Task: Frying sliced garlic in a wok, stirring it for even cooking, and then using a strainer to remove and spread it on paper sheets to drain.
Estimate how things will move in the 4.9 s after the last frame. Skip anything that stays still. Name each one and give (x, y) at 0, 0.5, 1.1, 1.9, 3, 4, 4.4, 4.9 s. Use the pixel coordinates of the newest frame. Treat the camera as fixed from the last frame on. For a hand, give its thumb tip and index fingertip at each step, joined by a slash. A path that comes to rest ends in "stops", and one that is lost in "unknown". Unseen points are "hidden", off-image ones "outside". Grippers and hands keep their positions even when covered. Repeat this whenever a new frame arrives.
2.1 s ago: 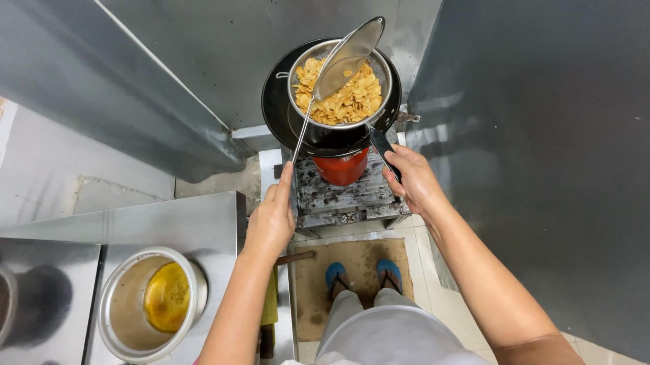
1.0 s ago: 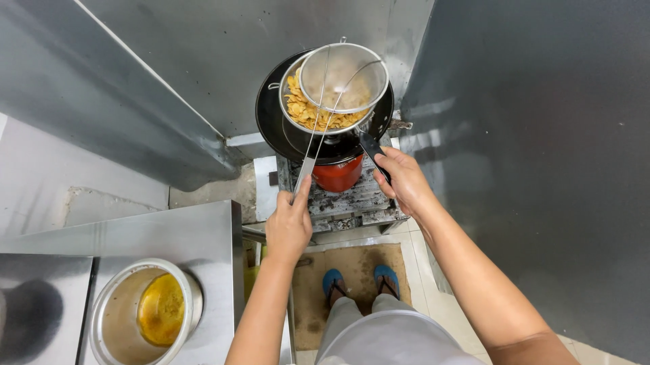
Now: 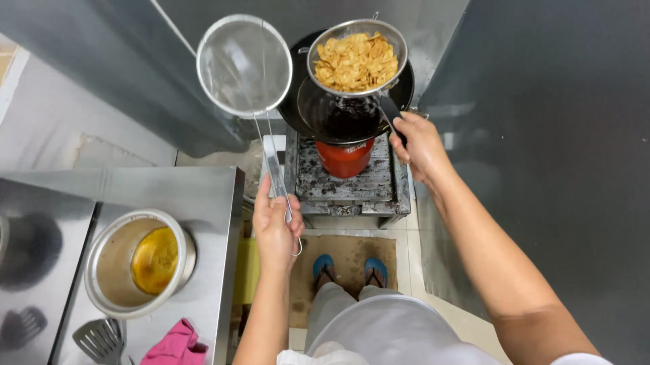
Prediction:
black-handled metal strainer: (356, 59) (362, 55) (352, 89) (113, 263) (129, 263) stops
wire-handled mesh skimmer: (244, 66) (224, 147) (194, 195) outside (48, 298) (111, 296) stops
left hand: (280, 201)/(266, 177) (284, 261)/(265, 241) (251, 320)/(238, 288) outside outside outside outside outside
right hand: (397, 119)/(389, 113) (398, 121)/(398, 130) (384, 124)/(387, 137) (185, 297)/(191, 303) (303, 299)/(316, 285) (327, 317)/(336, 300) outside outside

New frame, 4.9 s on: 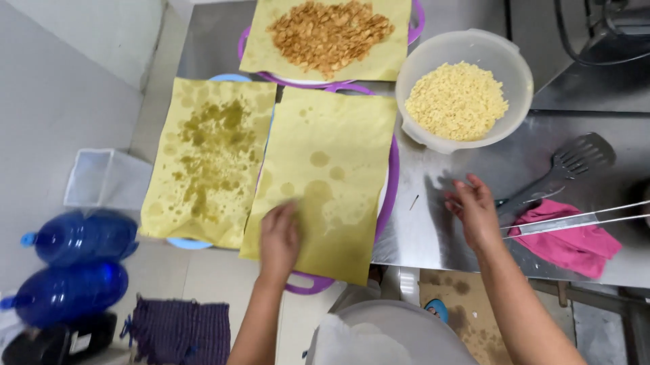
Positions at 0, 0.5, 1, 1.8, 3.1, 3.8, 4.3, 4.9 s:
large metal spoon: hidden hidden hidden outside outside (421, 103) outside outside
translucent plastic bowl of minced garlic: (464, 90) (464, 90) (464, 90) (464, 90) (464, 90) (466, 114) (622, 228) outside
left hand: (293, 223)/(294, 206) (272, 219)/(262, 199) (542, 120)/(569, 84) outside outside (383, 153)/(384, 148) (570, 148)/(578, 151) outside
right hand: (460, 184)/(470, 178) (445, 215)/(444, 204) outside outside (557, 192)/(551, 174) (470, 160)/(484, 149) (591, 307)/(597, 275) outside

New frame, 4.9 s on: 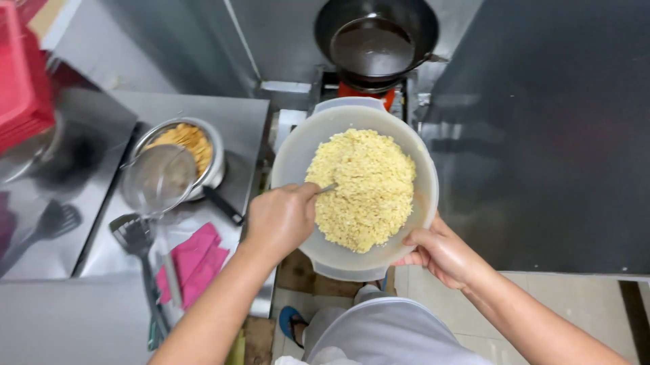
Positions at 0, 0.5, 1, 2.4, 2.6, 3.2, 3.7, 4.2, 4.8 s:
large metal spoon: (331, 188) (572, 166) (647, 77) (603, 3) outside (615, 105) (645, 62) outside (567, 44)
translucent plastic bowl of minced garlic: (354, 189) outside outside outside outside outside outside outside outside
left hand: (310, 199)/(316, 194) (542, 164)/(547, 167) (591, 73)/(595, 79) (545, 14)/(553, 15) (606, 36)/(621, 37) (594, 95)/(591, 105) (596, 54)/(597, 62) outside (523, 49)/(532, 52)
right hand: (404, 237)/(399, 204) (648, 248)/(648, 229) outside outside outside outside outside outside outside

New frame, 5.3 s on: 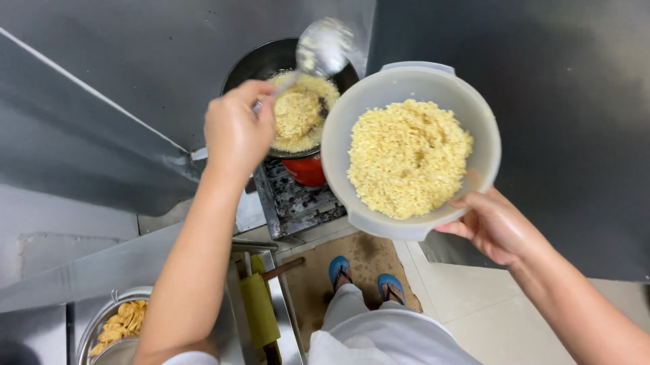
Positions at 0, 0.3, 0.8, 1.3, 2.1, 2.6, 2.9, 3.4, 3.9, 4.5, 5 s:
large metal spoon: (319, 53) (354, 114) (353, 158) (348, 120) (275, 95) (282, 52) (350, 106) (354, 152) (353, 124) (273, 68) (254, 83)
translucent plastic bowl of minced garlic: (410, 150) (396, 150) (389, 152) (395, 134) (429, 133) (416, 137) (399, 134) (384, 140) (391, 134) (416, 123) (417, 128)
left hand: (267, 101)/(276, 95) (316, 139)/(321, 139) (336, 166)/(338, 166) (303, 139)/(311, 141) (240, 125)/(249, 120) (241, 95)/(250, 87) (312, 144)/(318, 137) (341, 161)/(346, 162) (312, 148)/(322, 148) (231, 98)/(244, 98) (232, 128)/(236, 108)
right hand: (452, 203)/(440, 177) (435, 203)/(432, 176) (432, 206)/(434, 176) (435, 180)/(430, 155) (467, 189)/(454, 165) (453, 192)/(445, 164) (434, 185)/(442, 154) (423, 193)/(433, 160) (432, 181)/(436, 152) (450, 180)/(441, 154) (454, 184)/(442, 161)

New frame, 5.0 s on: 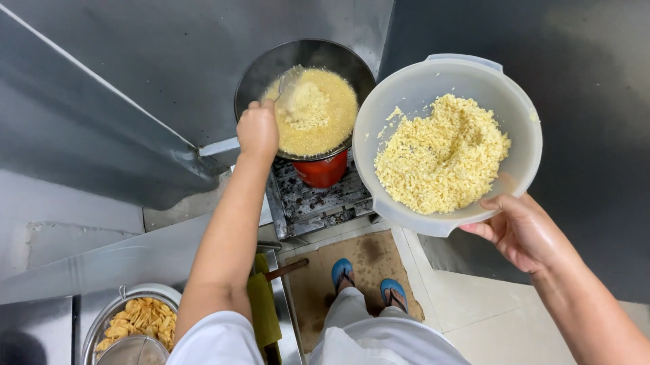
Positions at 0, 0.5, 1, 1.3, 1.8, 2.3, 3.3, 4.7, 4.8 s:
large metal spoon: (287, 85) (294, 47) (383, 161) (410, 163) (312, 284) outside outside hidden hidden
translucent plastic bowl of minced garlic: (447, 145) (431, 135) (409, 157) (446, 168) (368, 248) outside outside hidden hidden
dark slotted spatula: hidden hidden (188, 192) (188, 192) (188, 192) (188, 192) outside (277, 126) (281, 121)
pink cloth: hidden hidden (230, 214) (230, 214) (230, 214) (230, 214) outside (411, 249) (414, 247)
left hand: (260, 125)/(268, 107) (258, 101)/(264, 92) (356, 171)/(356, 179) (367, 171)/(379, 164) (266, 341)/(232, 322) outside outside (316, 228)/(302, 210) (307, 202)/(298, 188)
right hand: (482, 204)/(469, 180) (469, 192)/(458, 164) (450, 215)/(453, 186) (493, 230)/(483, 196) (447, 304)/(417, 254) outside outside (437, 242)/(410, 239) (444, 236)/(422, 236)

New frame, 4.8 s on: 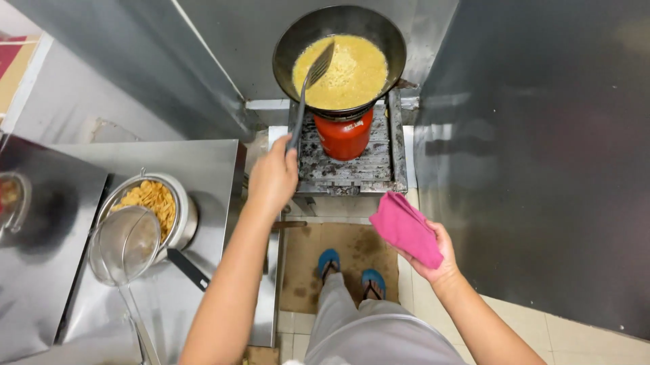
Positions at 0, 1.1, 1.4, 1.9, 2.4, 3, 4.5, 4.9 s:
dark slotted spatula: (308, 85) (322, 90) (333, 84) (327, 91) (333, 57) (324, 85) (336, 97) (334, 100)
pink cloth: (406, 230) (434, 231) (432, 230) (427, 224) (424, 228) (426, 209) (411, 110) (410, 111)
left hand: (294, 151)/(290, 138) (288, 112)/(294, 104) (295, 105)/(302, 95) (296, 116)/(301, 109) (302, 78)/(303, 76) (290, 109)/(292, 105) (307, 119)/(313, 104) (312, 120)/(317, 108)
right hand: (425, 217)/(407, 216) (456, 224)/(444, 225) (453, 223)/(442, 222) (445, 211)/(436, 210) (443, 220)/(434, 218) (443, 190)/(432, 196) (408, 81)/(410, 78) (407, 81)/(410, 79)

